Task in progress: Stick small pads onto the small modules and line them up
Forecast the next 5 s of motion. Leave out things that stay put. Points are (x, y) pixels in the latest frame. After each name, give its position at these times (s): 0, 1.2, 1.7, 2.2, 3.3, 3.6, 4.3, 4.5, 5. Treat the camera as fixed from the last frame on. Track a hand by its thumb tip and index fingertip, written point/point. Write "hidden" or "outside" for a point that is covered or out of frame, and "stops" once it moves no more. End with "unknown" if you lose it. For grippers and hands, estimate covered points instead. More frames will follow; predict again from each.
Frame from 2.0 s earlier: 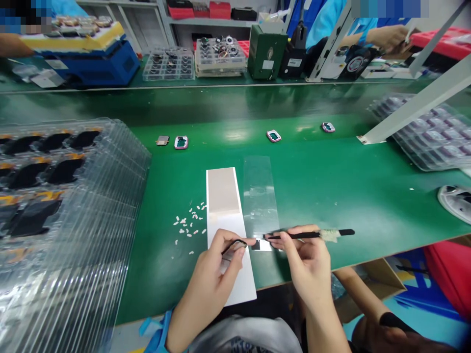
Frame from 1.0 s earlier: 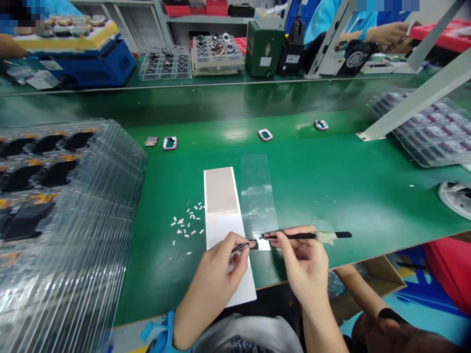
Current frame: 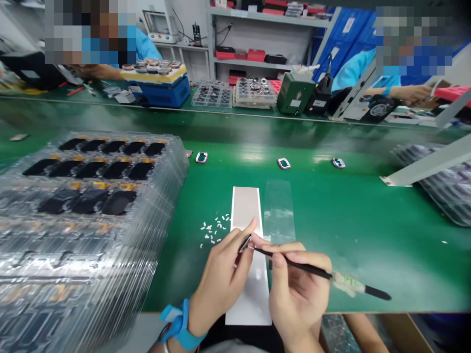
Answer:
black tweezers with taped handle: (316, 272) (307, 262) (305, 263) (264, 233) (274, 162) (316, 199) (258, 291) (252, 288) (246, 282)
small black screen module: (59, 201) (59, 201) (59, 201) (59, 201) (73, 199) (37, 197) (229, 260) stops
left hand: (249, 245)/(259, 219) (244, 241)/(252, 213) (243, 245)/(251, 213) (242, 238)/(252, 215) (80, 195)/(70, 195) (31, 196)/(54, 222) (236, 258)/(239, 262) stops
right hand: (278, 252)/(289, 260) (272, 247)/(283, 250) (268, 248)/(278, 254) (251, 245)/(247, 245) (260, 166)/(260, 170) (284, 198)/(277, 197) (247, 256)/(240, 255) (245, 256)/(237, 251) (249, 251)/(241, 254)

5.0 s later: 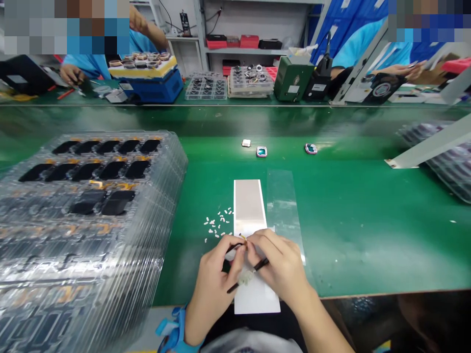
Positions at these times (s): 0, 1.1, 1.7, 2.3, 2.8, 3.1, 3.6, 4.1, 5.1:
black tweezers with taped handle: (252, 272) (249, 220) (250, 222) (251, 226) (266, 203) (316, 218) (276, 220) (268, 218) (302, 252)
small black screen module: (235, 250) (218, 247) (219, 247) (220, 247) (222, 249) (259, 262) (247, 255) (250, 255) (243, 245)
left hand: (242, 247)/(246, 250) (216, 238)/(214, 245) (217, 243)/(218, 242) (218, 238)/(220, 243) (227, 243)/(226, 247) (261, 268)/(270, 260) (248, 259)/(256, 238) (248, 258)/(259, 240) (242, 236)/(246, 241)
right hand: (253, 242)/(246, 246) (220, 231)/(225, 236) (218, 241)/(226, 247) (220, 241)/(227, 246) (256, 211)/(249, 231) (297, 216)/(291, 222) (259, 220)/(262, 221) (250, 218)/(254, 221) (277, 244)/(284, 247)

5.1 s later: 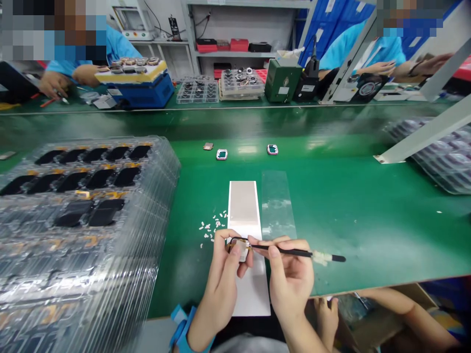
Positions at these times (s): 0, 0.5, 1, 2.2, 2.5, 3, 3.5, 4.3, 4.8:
black tweezers with taped handle: (298, 252) (299, 253) (296, 248) (320, 248) (327, 250) (318, 251) (319, 251) (323, 248) (326, 248)
small black screen module: (239, 249) (240, 250) (239, 251) (265, 263) (265, 264) (264, 263) (265, 262) (264, 261) (255, 258)
left hand: (237, 239)/(243, 244) (239, 240)/(243, 245) (239, 241)/(241, 248) (275, 267)/(274, 263) (272, 265)/(275, 263) (269, 264)/(272, 262) (269, 262)/(272, 261) (271, 264)/(274, 262) (267, 260)/(261, 252)
right hand: (273, 245)/(280, 249) (274, 245)/(280, 247) (269, 246)/(276, 245) (296, 244)/(299, 244) (300, 248)/(303, 248) (292, 252)/(294, 250) (292, 251)/(293, 251) (299, 247)/(303, 247) (306, 246)/(309, 246)

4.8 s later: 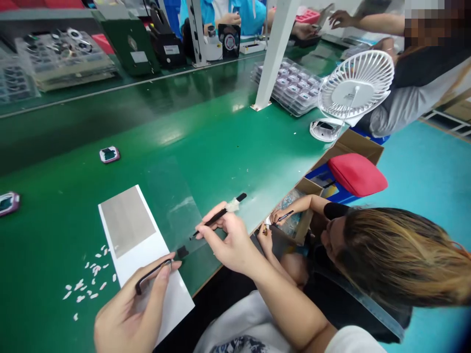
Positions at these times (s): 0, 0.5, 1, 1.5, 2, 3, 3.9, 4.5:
black tweezers with taped handle: (219, 215) (219, 215) (219, 216) (220, 216) (220, 216) (221, 216) (227, 217) (197, 243)
small black screen module: (153, 277) (158, 273) (162, 272) (163, 273) (163, 273) (164, 273) (155, 280) (139, 281)
left hand: (167, 268)/(167, 260) (171, 267)/(168, 261) (174, 268)/(172, 259) (175, 269)/(173, 258) (174, 270)/(172, 257) (177, 269)/(171, 257) (168, 269)/(169, 257) (155, 272)/(160, 247)
right hand: (198, 227)/(203, 224) (197, 230)/(202, 225) (198, 229)/(201, 226) (199, 229)/(203, 227) (198, 230)/(202, 227) (199, 230)/(202, 228) (203, 225)/(207, 223) (160, 267)/(178, 252)

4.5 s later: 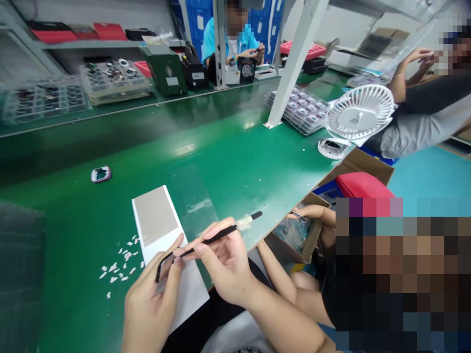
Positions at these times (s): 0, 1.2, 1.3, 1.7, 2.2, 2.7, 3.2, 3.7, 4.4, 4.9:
black tweezers with taped handle: (222, 233) (205, 237) stops
small black screen module: (166, 266) (163, 258) (163, 259) (165, 257) (165, 257) (166, 257) stops
left hand: (180, 260)/(183, 240) (168, 257)/(165, 225) (167, 257)/(164, 225) (166, 258)/(168, 226) stops
right hand: (196, 247)/(206, 240) (184, 247)/(184, 245) (184, 247)/(184, 245) (184, 247)/(185, 245) (183, 247)/(183, 246) (184, 248)/(184, 244) stops

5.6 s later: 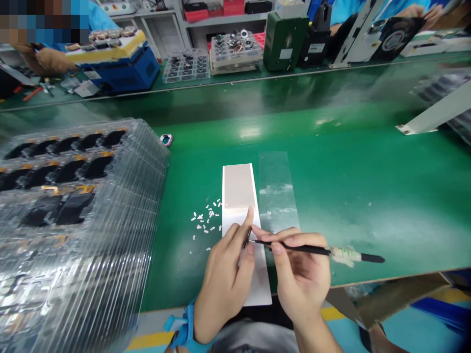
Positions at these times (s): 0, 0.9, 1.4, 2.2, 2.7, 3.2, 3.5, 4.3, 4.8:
black tweezers with taped handle: (315, 250) (315, 247) (316, 248) (315, 247) (313, 244) (313, 243) (313, 244) (313, 252) (323, 268)
right hand: (277, 242)/(287, 245) (276, 242)/(287, 243) (277, 241)/(287, 242) (276, 242)/(286, 243) (278, 240)/(288, 241) (277, 239)/(285, 240) (276, 239)/(284, 240) (275, 244)/(283, 246) (277, 255)/(287, 260)

